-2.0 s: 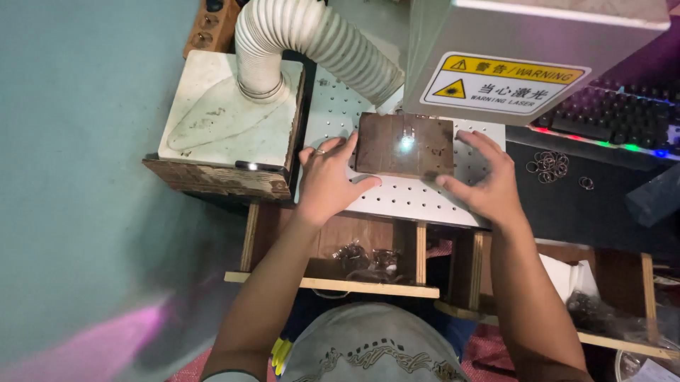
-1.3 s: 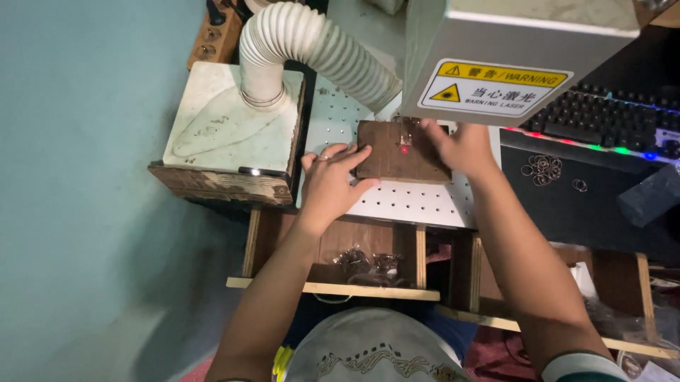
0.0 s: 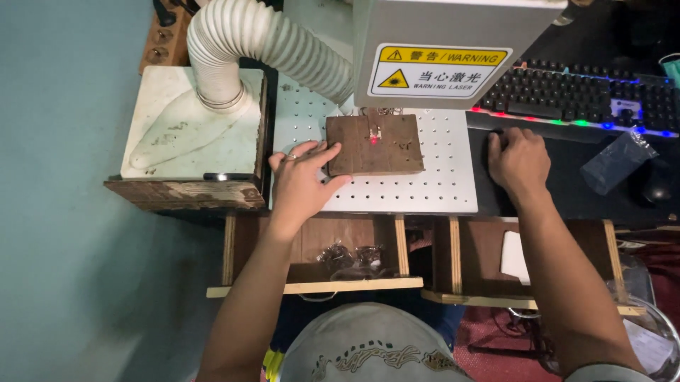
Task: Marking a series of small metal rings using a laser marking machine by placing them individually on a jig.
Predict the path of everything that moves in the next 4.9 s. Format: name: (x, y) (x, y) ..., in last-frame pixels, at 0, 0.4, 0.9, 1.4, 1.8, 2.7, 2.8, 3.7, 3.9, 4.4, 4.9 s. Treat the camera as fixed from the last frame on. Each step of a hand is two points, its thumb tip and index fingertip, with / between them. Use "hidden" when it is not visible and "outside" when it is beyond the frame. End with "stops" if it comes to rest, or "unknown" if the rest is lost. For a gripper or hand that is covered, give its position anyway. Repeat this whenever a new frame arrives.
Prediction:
bunch of small metal rings: hidden hidden (588, 162) hidden hidden (376, 187) stops
small metal ring: hidden hidden (514, 167) (514, 167) (514, 167) hidden hidden (387, 182) (397, 188) (392, 189) (381, 168)
left hand: (347, 177)/(339, 145) (347, 177)/(338, 146) (349, 181)/(337, 147) (346, 179)/(339, 146) (336, 178)/(339, 144) (350, 177)/(337, 143) (350, 177)/(337, 145) (346, 177)/(339, 145) (349, 179)/(336, 146) (384, 200)/(384, 185) (374, 174)/(372, 159)
right hand: (496, 138)/(506, 144) (504, 134)/(511, 151) (621, 138)/(609, 155) (513, 134)/(501, 159) (350, 181)/(365, 189) (504, 163)/(512, 137) (512, 165)/(511, 151) (390, 188)/(389, 187) (400, 182)/(419, 172) (395, 192)/(398, 188) (384, 173)/(396, 162)

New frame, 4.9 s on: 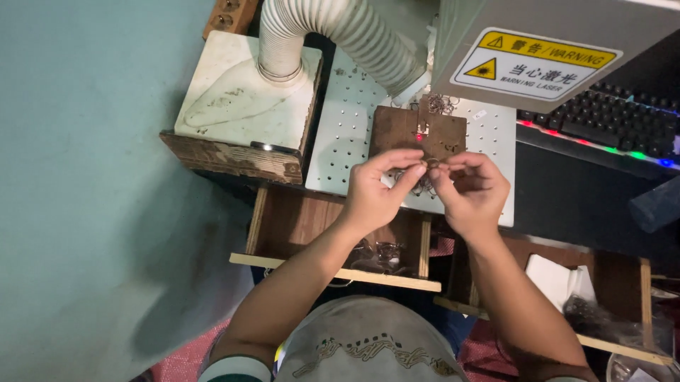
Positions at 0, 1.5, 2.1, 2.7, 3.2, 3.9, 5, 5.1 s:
small metal ring: (430, 164) (423, 134) (421, 132) (421, 132) (421, 132) (421, 132) hidden hidden
left hand: (425, 169)/(426, 154) (414, 134)/(414, 125) (386, 167)/(372, 125) (384, 167)/(372, 125) (384, 169)/(372, 126) (384, 167)/(381, 148) (401, 154)/(405, 152) (402, 151)/(407, 151)
right hand: (432, 170)/(446, 162) (431, 136)/(439, 121) (445, 178)/(459, 139) (445, 178)/(460, 138) (445, 179)/(459, 139) (486, 153)/(488, 121) (429, 139)/(430, 134) (417, 155)/(417, 152)

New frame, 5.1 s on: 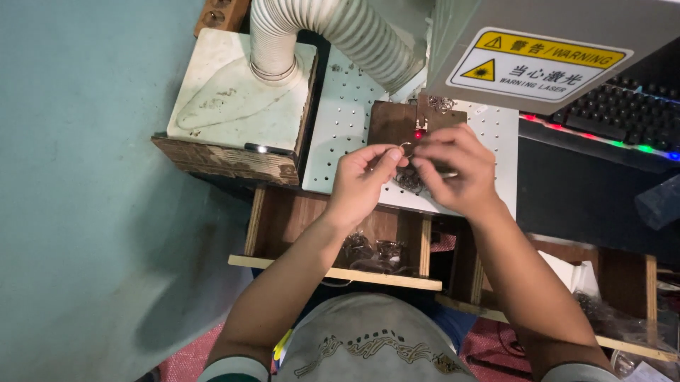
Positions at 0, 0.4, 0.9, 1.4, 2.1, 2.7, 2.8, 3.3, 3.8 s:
small metal ring: (407, 150) (420, 134) stops
left hand: (399, 151)/(405, 151) (409, 140)/(407, 145) (406, 135)/(406, 127) (414, 131)/(414, 129) (390, 170)/(372, 117) (381, 167)/(369, 123) stops
right hand: (414, 156)/(415, 152) (436, 127)/(433, 129) (439, 137)/(435, 132) (433, 133)/(430, 127) (442, 176)/(455, 133) (437, 176)/(455, 136) (439, 175)/(455, 135) (438, 177)/(455, 135) (472, 150)/(478, 123)

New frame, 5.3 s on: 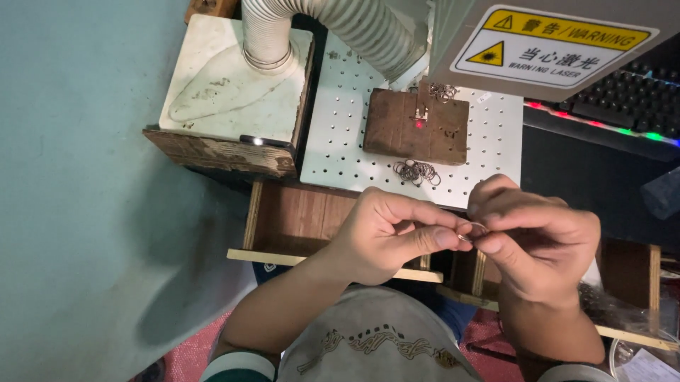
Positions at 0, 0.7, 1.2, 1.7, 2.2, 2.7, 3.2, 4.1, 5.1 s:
small metal ring: hidden hidden hidden (408, 142) (420, 124) (421, 120) stops
left hand: (453, 240)/(467, 228) (430, 197)/(437, 178) (375, 171)/(388, 176) (397, 144)/(401, 141) (408, 122)/(409, 120) (408, 119)/(411, 116) (411, 119)/(415, 116) (384, 158)/(369, 109) (386, 159)/(366, 102)
right hand: (479, 246)/(490, 223) (488, 161)/(496, 167) (460, 82)/(479, 113) (419, 142)/(415, 136) (436, 127)/(436, 122) (433, 121)/(431, 116) (428, 122)/(429, 116) (438, 166)/(459, 122) (452, 159)/(470, 117)

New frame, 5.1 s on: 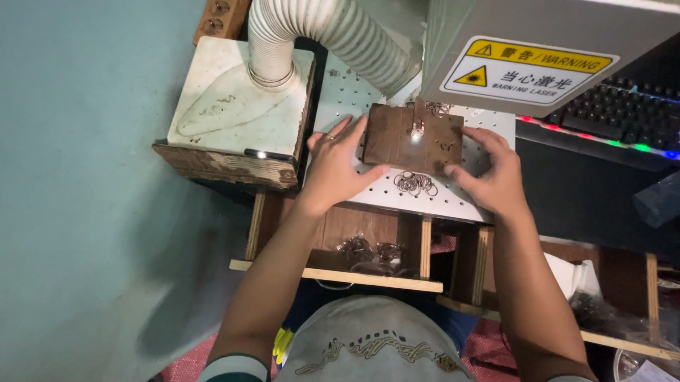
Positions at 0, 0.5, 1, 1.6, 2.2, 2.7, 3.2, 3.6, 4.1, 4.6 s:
small metal ring: hidden hidden hidden (408, 154) (416, 137) (417, 133) stops
left hand: (385, 171)/(365, 118) (396, 187)/(395, 184) (392, 173)/(391, 173) (403, 150)/(399, 132) (404, 140)/(400, 133) (403, 136)/(404, 128) (409, 134)/(410, 131) (387, 172)/(367, 117) (382, 169)/(369, 124) (382, 170)/(370, 125)
right hand: (448, 171)/(464, 131) (423, 132)/(423, 120) (439, 114)/(441, 110) (414, 160)/(414, 151) (427, 142)/(425, 136) (431, 133)/(427, 128) (427, 135)/(423, 130) (442, 180)/(460, 135) stops

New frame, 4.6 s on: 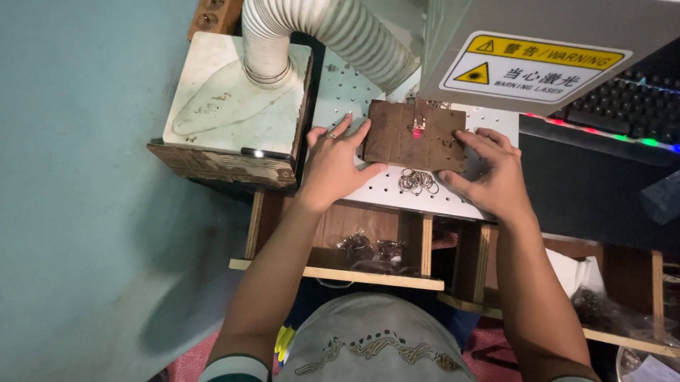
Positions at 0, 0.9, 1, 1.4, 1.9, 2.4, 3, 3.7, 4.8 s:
small metal ring: hidden hidden hidden hidden (403, 156) (417, 132) stops
left hand: (382, 169)/(368, 123) (412, 194)/(410, 187) (410, 193)/(408, 186) (393, 175)/(399, 175) (399, 160)/(400, 140) (403, 133)/(402, 120) (409, 133)/(415, 127) (386, 167)/(364, 119) (383, 168)/(367, 126)
right hand: (445, 178)/(459, 135) (426, 131)/(421, 116) (423, 130)/(420, 123) (443, 107)/(446, 93) (406, 165)/(408, 160) (427, 136)/(425, 132) (429, 132)/(426, 126) (444, 177)/(453, 134) (443, 175)/(454, 134)

